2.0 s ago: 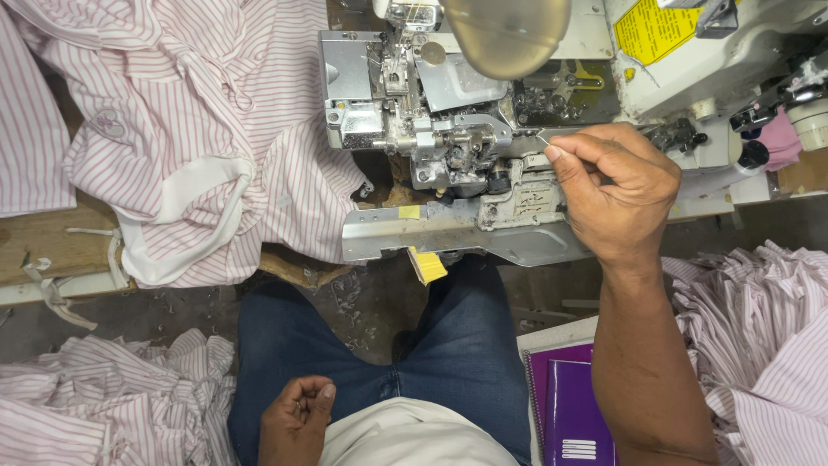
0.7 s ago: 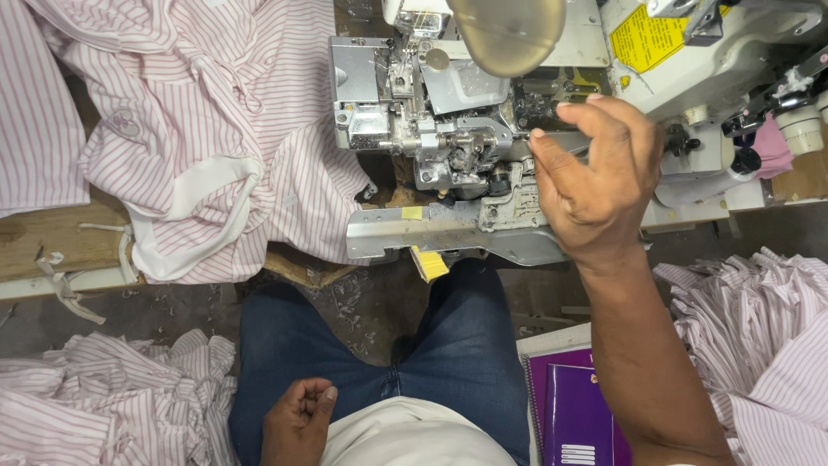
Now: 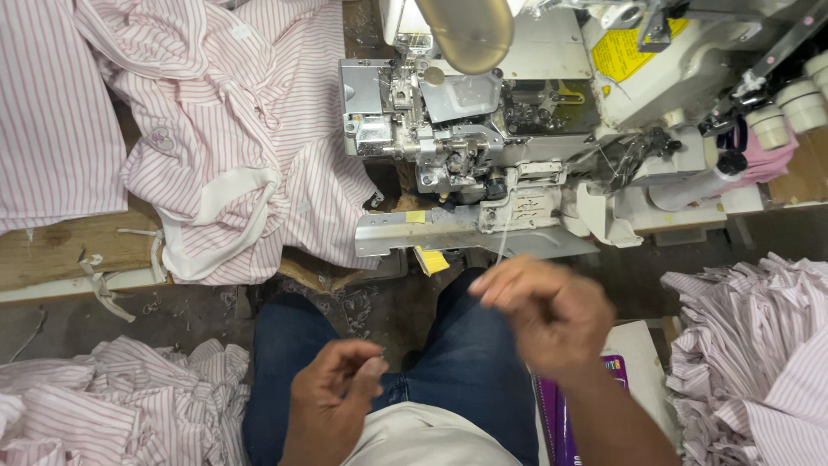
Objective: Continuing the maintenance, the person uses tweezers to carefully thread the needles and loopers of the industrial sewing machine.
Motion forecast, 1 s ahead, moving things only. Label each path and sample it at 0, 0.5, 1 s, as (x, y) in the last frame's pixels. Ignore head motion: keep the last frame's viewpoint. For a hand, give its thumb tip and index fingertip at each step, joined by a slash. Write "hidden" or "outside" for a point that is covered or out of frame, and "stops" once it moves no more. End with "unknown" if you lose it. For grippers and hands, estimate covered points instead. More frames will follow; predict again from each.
white sewing thread: (503, 243) (424, 283) (362, 296)
left hand: (379, 362)/(380, 357) (390, 339)/(399, 345) (273, 388)/(297, 368)
right hand: (502, 300)/(494, 306) (481, 235)/(475, 228) (436, 78)/(464, 56)

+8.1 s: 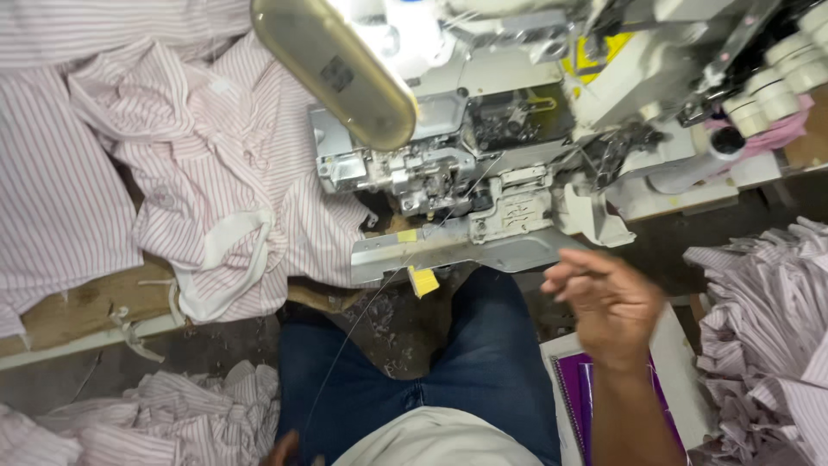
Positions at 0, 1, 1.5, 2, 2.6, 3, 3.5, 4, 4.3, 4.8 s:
white sewing thread: (347, 339) (362, 306) (346, 317) (421, 228) (474, 269) (474, 271) (466, 266) (546, 289) (486, 308) (453, 292)
flat metal cover plate: (437, 115) (473, 84) (495, 65) (491, 119) (499, 107) stops
left hand: (321, 445)/(293, 418) (319, 384)/(314, 373) (311, 402)/(311, 395) (368, 285)/(359, 264) (427, 297)/(422, 309) (436, 428)/(451, 422) (425, 364)/(411, 385) (161, 403)/(160, 395) (274, 369)/(276, 333) (456, 348)/(454, 336)
right hand: (568, 284)/(566, 258) (397, 112)/(415, 112) (442, 142)/(461, 152) (502, 151)/(515, 133) (523, 275)/(517, 262) (477, 306)/(465, 299) (456, 312)/(445, 308) (580, 323)/(563, 316) (493, 378)/(476, 367) (478, 295)/(469, 298)

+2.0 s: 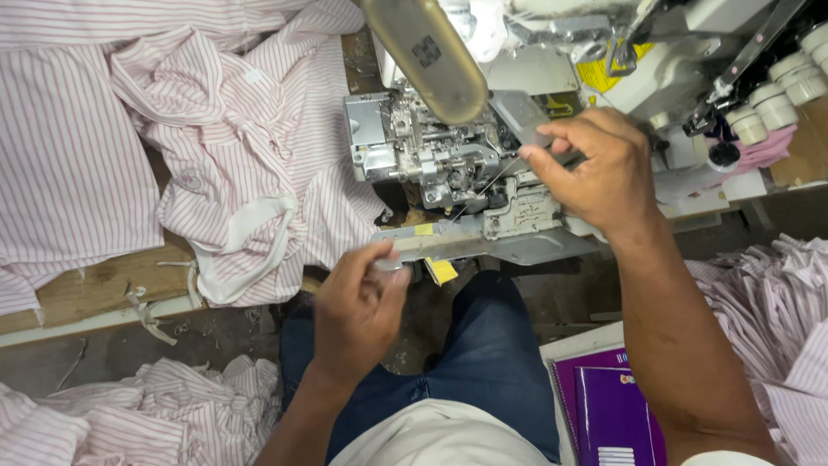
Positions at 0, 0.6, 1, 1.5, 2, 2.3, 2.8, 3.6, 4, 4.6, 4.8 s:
white sewing thread: (453, 217) (503, 259) (504, 260) (489, 259) (570, 281) (521, 292) (488, 277) (468, 273) (454, 287) (448, 291) (447, 299)
left hand: (399, 271)/(390, 250) (463, 281)/(456, 293) (476, 402)/(485, 400) (447, 351)/(433, 371) (168, 387)/(165, 380) (307, 346)/(312, 310) (492, 330)/(492, 316) (452, 324)/(447, 311) (440, 317)/(436, 310) (428, 294)/(429, 313) (427, 289)/(433, 315)
right hand: (527, 150)/(541, 134) (547, 268)/(539, 255) (500, 296)/(487, 290) (477, 303)/(467, 298) (603, 313)/(586, 306) (527, 358)/(512, 348) (510, 281)/(499, 285) (484, 313)/(480, 281) (468, 276)/(469, 279) (469, 284)/(456, 273) (452, 302)/(444, 288)

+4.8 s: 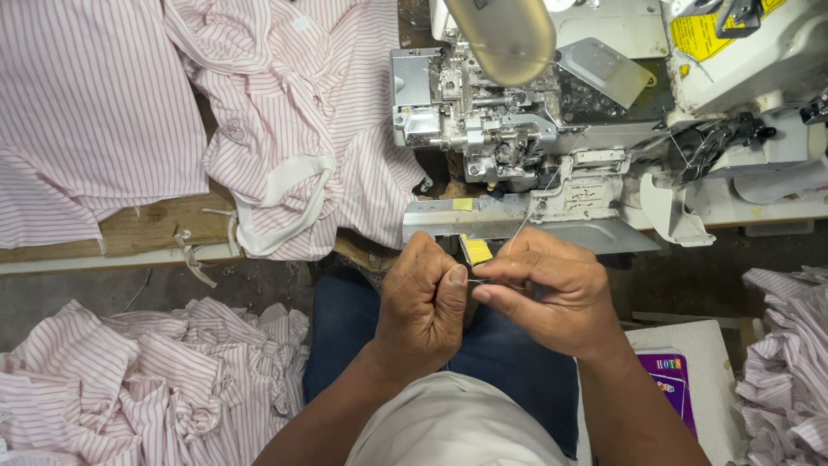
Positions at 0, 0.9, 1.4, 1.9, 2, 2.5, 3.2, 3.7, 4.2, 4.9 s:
white sewing thread: (477, 280) (614, 128) (574, 134) (574, 137) (575, 135) (572, 134) (573, 135) (568, 135) (563, 134) (557, 134)
left hand: (457, 267)/(461, 294) (428, 302)/(422, 292) (379, 310)/(374, 301) (381, 308)/(376, 301) (379, 309)/(375, 302) (376, 312)/(371, 305) (371, 313)/(368, 308) (370, 315)/(366, 310) (367, 316)/(363, 310) (376, 325)/(373, 320)
right hand: (483, 283)/(476, 268) (630, 129)/(631, 135) (588, 133)/(592, 136) (588, 137)/(590, 139) (588, 136)/(591, 136) (585, 132)/(586, 136) (587, 133)/(588, 138) (579, 136)/(582, 135) (554, 146)/(579, 121) (571, 136)/(569, 138)

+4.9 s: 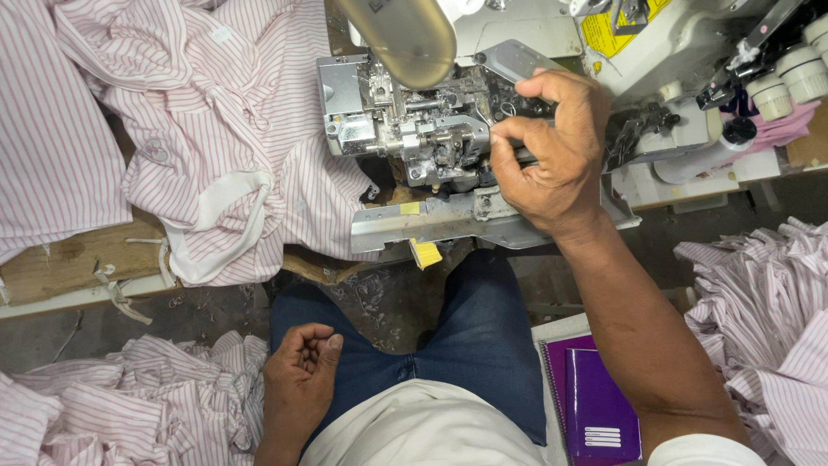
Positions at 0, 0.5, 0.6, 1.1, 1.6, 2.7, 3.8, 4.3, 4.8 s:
white sewing thread: (490, 131) (490, 243) (465, 260) (416, 295) (404, 275) (452, 260) (478, 207) (519, 233) (455, 248)
metal tweezers: hidden hidden hidden hidden (555, 407) (535, 252) (538, 249) (615, 296) (528, 247)
left hand: (336, 339)/(332, 335) (360, 323)/(358, 318) (412, 315)/(412, 303) (399, 352)/(399, 336) (359, 419)/(373, 395) (444, 311)/(448, 300) (394, 302)/(369, 267) (418, 287)/(453, 248) (448, 280)/(446, 271)
right hand: (503, 132)/(501, 134) (507, 325)/(501, 342) (456, 384)/(453, 398) (550, 318)/(544, 324) (548, 412)/(560, 397) (489, 260)/(469, 240) (493, 255)/(473, 250) (549, 278)/(528, 267) (472, 245)/(461, 251)

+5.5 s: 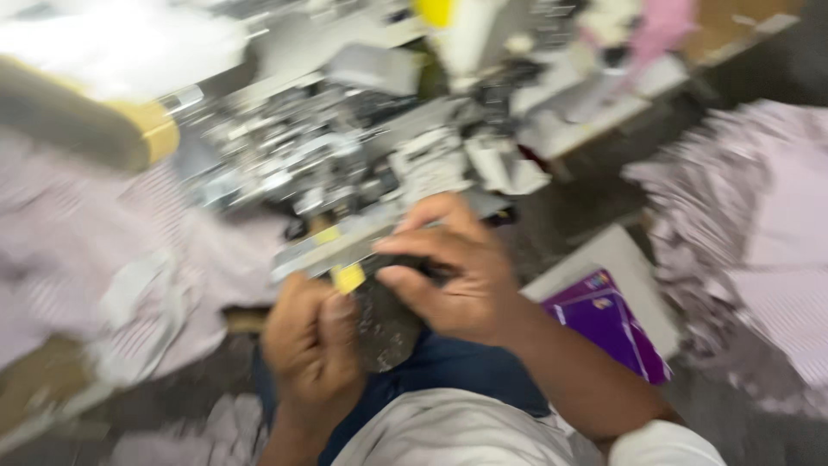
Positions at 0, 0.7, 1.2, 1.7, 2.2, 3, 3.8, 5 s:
white sewing thread: (366, 263) (338, 277) (350, 112) (332, 103) stops
metal tweezers: (433, 269) (407, 270) (400, 101) (370, 97) stops
left hand: (338, 297)/(352, 315) (322, 290)/(342, 296) (329, 305)/(340, 321) (334, 411)/(335, 419) stops
right hand: (391, 271)/(386, 245) (355, 286)/(346, 276) (360, 111)/(381, 123) (342, 99)/(341, 88) (347, 96)/(345, 89) (348, 89)/(350, 90) (347, 94)/(354, 105) (352, 93)/(362, 112)

